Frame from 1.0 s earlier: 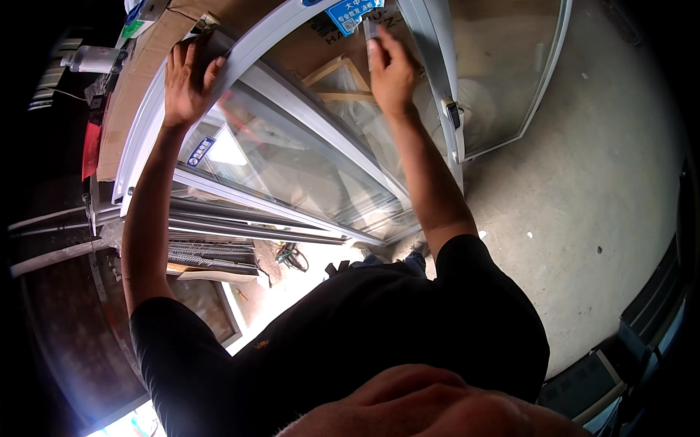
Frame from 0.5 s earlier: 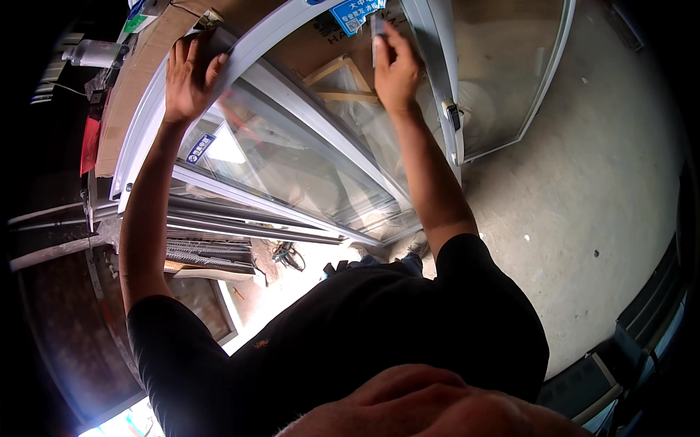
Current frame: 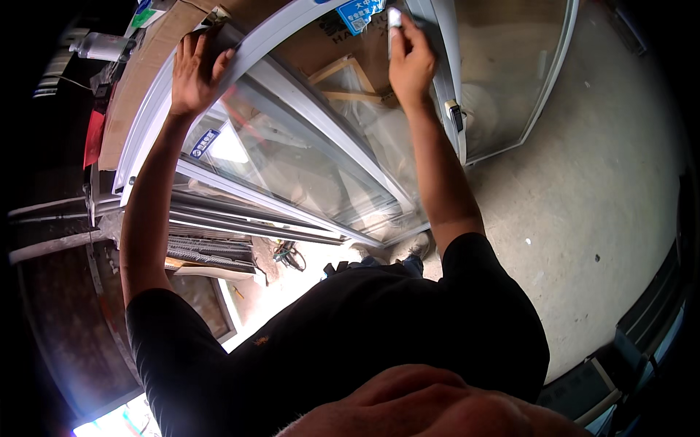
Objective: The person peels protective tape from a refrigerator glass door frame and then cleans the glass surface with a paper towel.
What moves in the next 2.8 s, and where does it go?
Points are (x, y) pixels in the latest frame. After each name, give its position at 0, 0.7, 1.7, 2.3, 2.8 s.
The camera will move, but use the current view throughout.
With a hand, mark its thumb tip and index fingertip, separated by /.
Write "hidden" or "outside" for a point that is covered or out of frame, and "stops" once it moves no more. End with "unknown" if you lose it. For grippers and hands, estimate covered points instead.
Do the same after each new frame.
small silver utility knife: (393, 26) (371, 34) (383, 23) (372, 46) (377, 37)
left hand: (231, 50)/(218, 24) (230, 48)/(218, 24) (229, 50)/(218, 24) (230, 49)/(220, 23) (339, 32)/(321, 13)
right hand: (389, 29)/(396, 19) (375, 37)/(381, 27) (388, 19)/(394, 9) (374, 57)/(379, 44) (377, 25)/(382, 17)

